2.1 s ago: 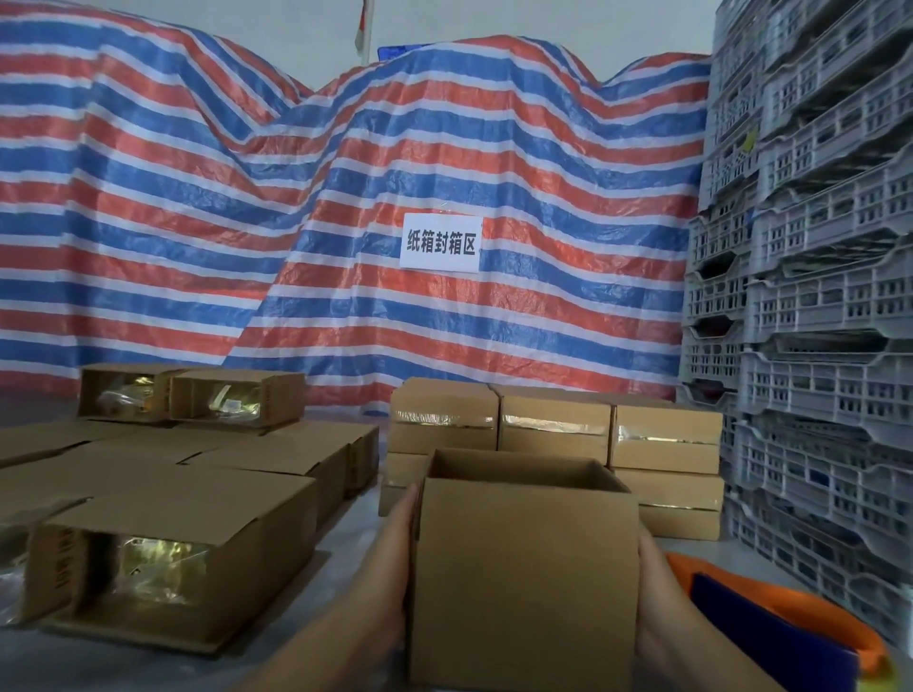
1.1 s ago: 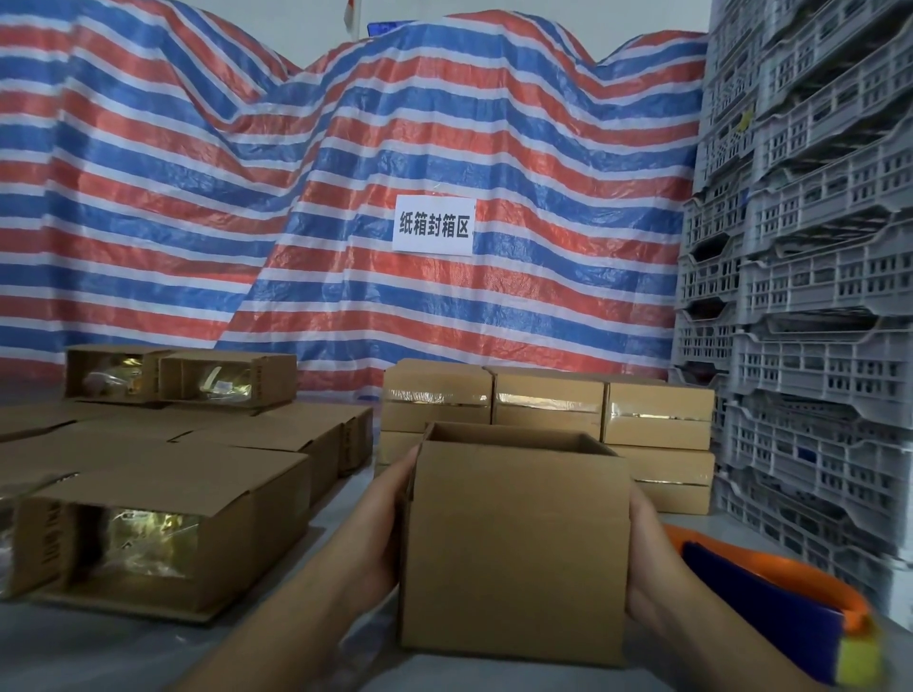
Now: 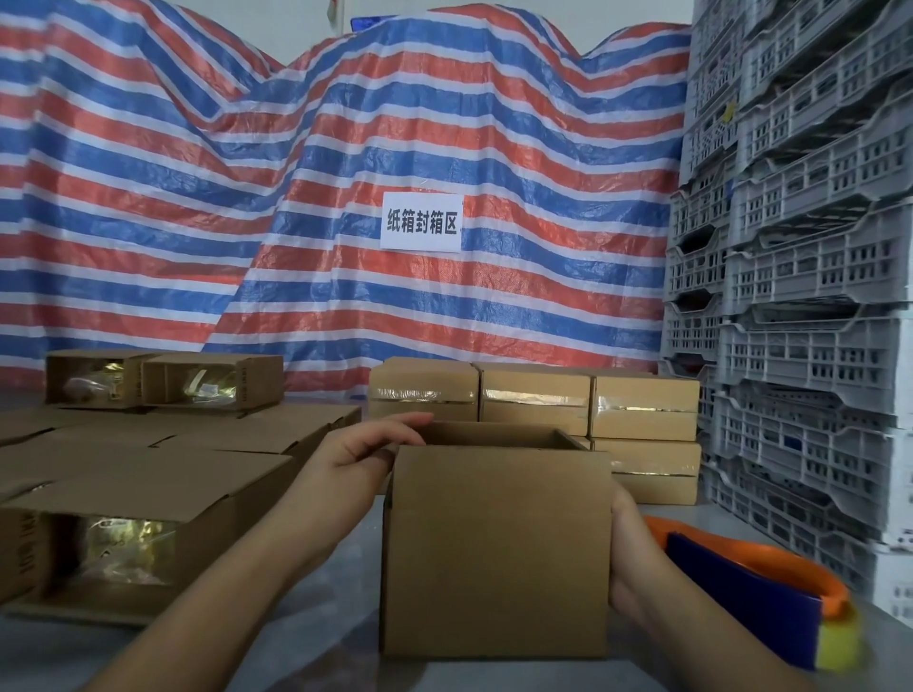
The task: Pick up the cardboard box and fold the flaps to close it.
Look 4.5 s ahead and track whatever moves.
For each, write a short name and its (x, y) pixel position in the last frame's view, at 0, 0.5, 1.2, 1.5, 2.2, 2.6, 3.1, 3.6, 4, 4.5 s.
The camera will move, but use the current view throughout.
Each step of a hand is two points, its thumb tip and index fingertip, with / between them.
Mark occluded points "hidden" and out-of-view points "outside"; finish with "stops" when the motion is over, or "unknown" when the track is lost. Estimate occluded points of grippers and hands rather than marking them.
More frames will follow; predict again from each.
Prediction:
brown cardboard box: (496, 542) (496, 545) (494, 544) (494, 544) (489, 552) (489, 559) (490, 559) (490, 560) (490, 565) (485, 569)
orange and blue tape dispenser: (753, 591) (753, 591) (753, 591) (753, 591) (753, 591) (753, 591) (753, 591) (753, 591) (739, 582) (690, 469)
left hand: (394, 447)/(432, 443) (402, 421)/(453, 444) (399, 454)/(427, 483) (404, 448)/(431, 478) (411, 477)/(402, 436) (405, 478)/(427, 448) (443, 454)/(463, 427) (540, 512)/(528, 471) (542, 513)/(529, 466) (512, 440)/(519, 451)
right hand: (580, 467)/(558, 511) (581, 464)/(554, 506) (565, 471)/(543, 494) (572, 467)/(562, 448) (558, 484)/(553, 448) (556, 484)/(560, 418) (562, 479)/(541, 478) (604, 451)/(597, 468) (680, 545)/(731, 565) (684, 405)/(699, 474)

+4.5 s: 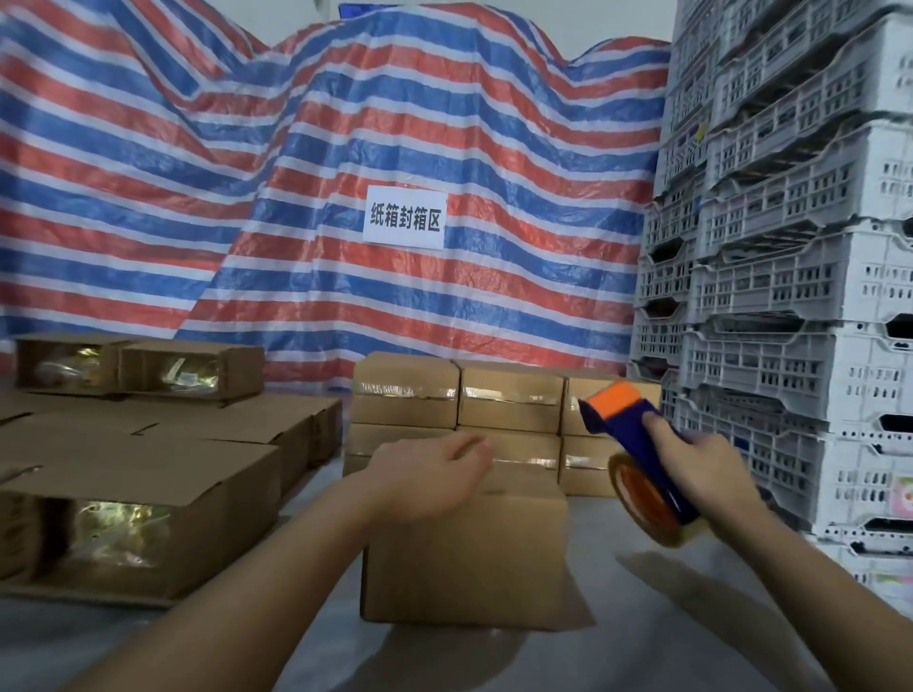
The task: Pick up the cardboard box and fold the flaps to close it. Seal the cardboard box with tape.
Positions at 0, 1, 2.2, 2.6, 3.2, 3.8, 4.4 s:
brown cardboard box: (465, 549) (467, 536) (467, 536) (467, 536) (467, 536) (475, 542) (483, 535)
orange and blue tape dispenser: (645, 464) (516, 400) (580, 421) (523, 396) (486, 421) (465, 429) (472, 428)
left hand: (492, 436)/(497, 446) (444, 366)/(474, 409) unknown
right hand: (644, 408)/(655, 469) (516, 344)/(506, 364) (550, 370)/(539, 384) (499, 342)/(498, 374) (449, 370)/(465, 395) (429, 384)/(453, 409) (430, 384)/(452, 405)

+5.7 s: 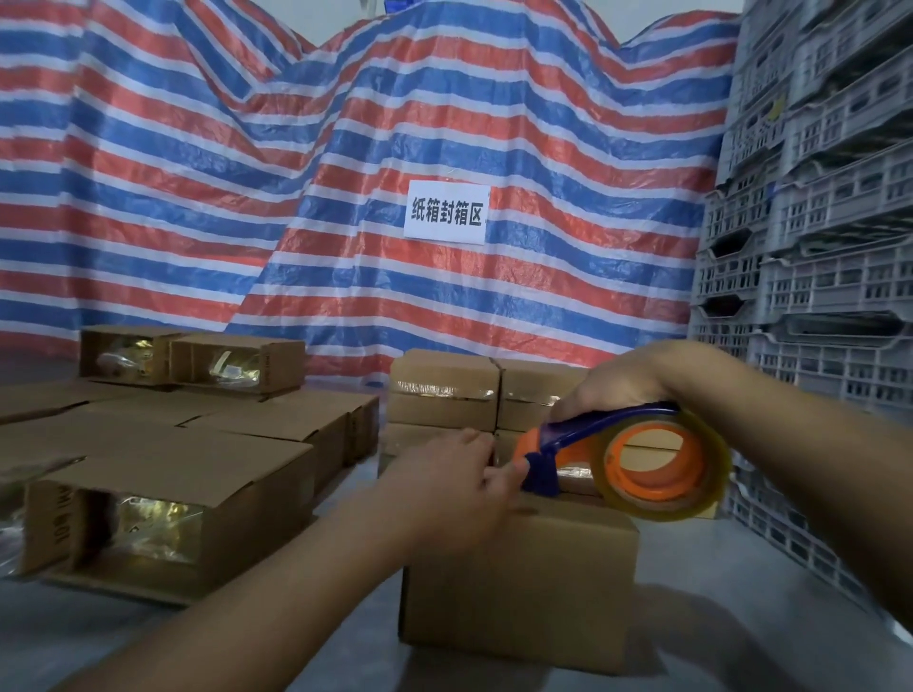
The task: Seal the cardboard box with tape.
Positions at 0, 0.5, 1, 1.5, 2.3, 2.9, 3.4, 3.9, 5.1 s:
orange and blue tape dispenser: (631, 459) (690, 458) (694, 500) (734, 523) (798, 512) (757, 488) (708, 561) (730, 586) (730, 586)
left hand: (524, 460)/(505, 450) (546, 524)/(502, 458) (609, 547)/(563, 461) (605, 551)/(566, 462) (658, 563)/(615, 471) (658, 560)/(639, 490) (658, 563)/(635, 486) (656, 561)/(636, 491) (638, 583)/(620, 454)
right hand: (542, 415)/(556, 434) (601, 403)/(623, 436) (621, 429)/(627, 466) (658, 446)/(694, 496) (726, 441)/(737, 490) (687, 493)/(721, 475) (674, 519)/(744, 561) (669, 468)/(649, 518) (630, 474)/(597, 493)

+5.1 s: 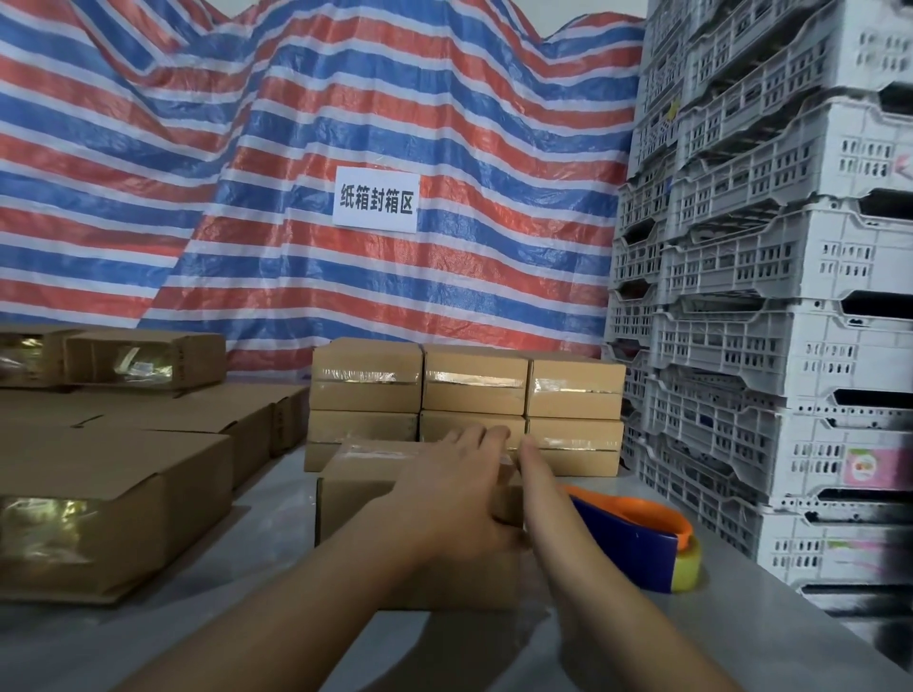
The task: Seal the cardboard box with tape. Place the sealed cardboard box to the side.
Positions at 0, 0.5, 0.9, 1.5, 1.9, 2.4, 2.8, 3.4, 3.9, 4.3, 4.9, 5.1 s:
brown cardboard box: (418, 525) (426, 530) (432, 526) (385, 484) (363, 505) (368, 472) (370, 471) (369, 468) (358, 475) stops
left hand: (527, 529)/(516, 419) (439, 400)/(419, 363) (343, 456)/(346, 467) (318, 431)/(321, 452) (283, 445)/(289, 475) (295, 417)/(298, 448) (291, 419)/(297, 449) (285, 396)/(290, 404) (214, 282)/(231, 344) (125, 332)/(125, 292) (89, 356)/(99, 322) (79, 349)/(89, 331)
right hand: (524, 436)/(497, 456) (543, 442)/(526, 447) (468, 482)/(490, 456) (435, 423)/(452, 454) (414, 453)/(404, 503) (392, 436)/(408, 454) (390, 447)/(403, 450) (406, 440)/(410, 447) (340, 377)/(330, 382) (180, 325)/(202, 309) (161, 351)/(177, 326) (170, 349)/(173, 343)

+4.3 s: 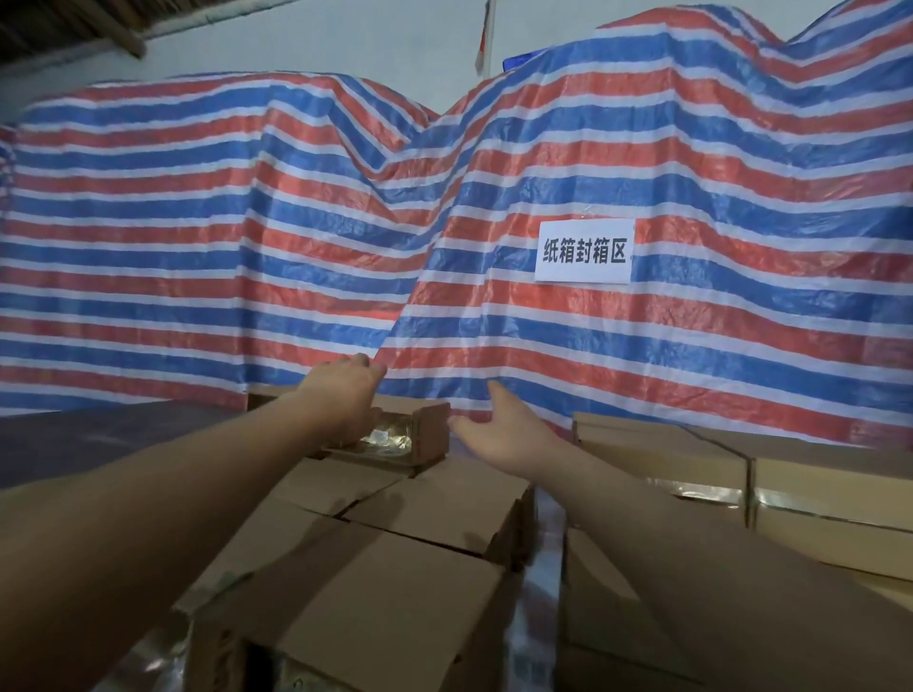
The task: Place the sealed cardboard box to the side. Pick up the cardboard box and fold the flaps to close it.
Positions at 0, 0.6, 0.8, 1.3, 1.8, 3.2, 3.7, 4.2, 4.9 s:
brown cardboard box: (388, 432) (375, 430) (371, 429) (408, 381) (670, 497) outside outside outside outside
left hand: (385, 411)/(386, 366) (341, 424)/(350, 389) (334, 417)/(342, 399) (368, 322)/(364, 328) (583, 352)/(555, 364) (746, 588)/(799, 649) unknown
right hand: (448, 410)/(464, 388) (400, 423)/(413, 395) (407, 420)/(410, 414) (471, 343)/(466, 352) (837, 360)/(824, 392) outside unknown

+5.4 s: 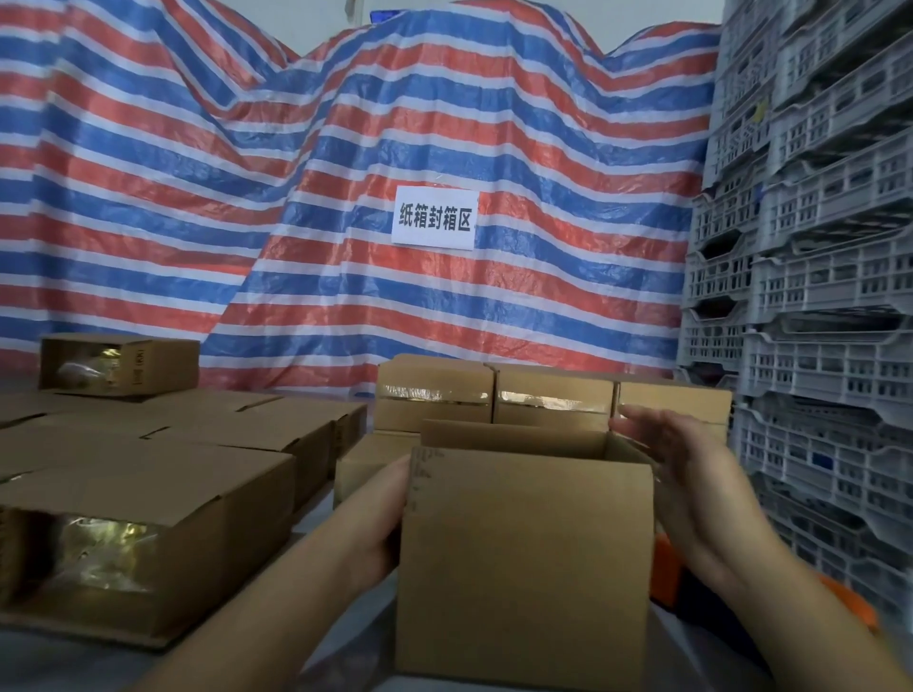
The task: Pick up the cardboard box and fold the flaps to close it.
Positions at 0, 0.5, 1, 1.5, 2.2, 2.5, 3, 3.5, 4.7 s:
brown cardboard box: (525, 559) (523, 560) (524, 564) (532, 561) (531, 565) (529, 570) (531, 573) (530, 582) (528, 582)
left hand: (456, 462)/(469, 490) (441, 456)/(457, 441) (463, 441)/(468, 440) (405, 410)/(461, 445) (477, 442)/(466, 438) (461, 465)/(469, 474) (465, 469)/(447, 410) (447, 429)/(468, 460) (600, 544)/(580, 471)
right hand: (652, 411)/(612, 409) (620, 436)/(567, 465) (591, 486)/(574, 506) (595, 479)/(585, 495) (595, 468)/(578, 471) (622, 437)/(571, 463) (596, 477)/(581, 434) (593, 485)/(570, 481) (674, 551)/(746, 586)

